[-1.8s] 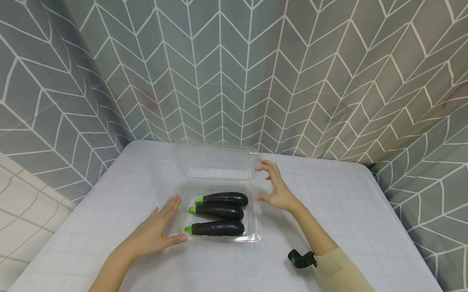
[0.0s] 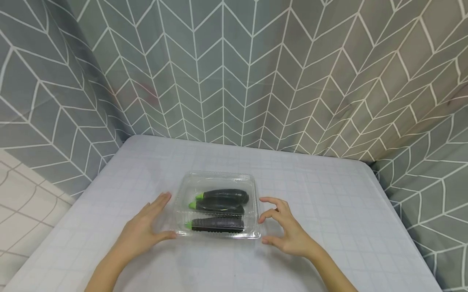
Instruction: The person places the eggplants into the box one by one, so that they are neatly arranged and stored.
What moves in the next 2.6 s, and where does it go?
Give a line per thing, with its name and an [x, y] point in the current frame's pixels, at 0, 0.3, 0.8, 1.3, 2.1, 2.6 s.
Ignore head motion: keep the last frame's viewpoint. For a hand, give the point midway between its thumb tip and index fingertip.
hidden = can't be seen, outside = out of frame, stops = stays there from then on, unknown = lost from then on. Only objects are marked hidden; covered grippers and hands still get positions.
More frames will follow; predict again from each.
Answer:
left hand: [171, 217] [168, 223] [167, 238] stops
right hand: [260, 236] [260, 237] [259, 240] [259, 242] stops

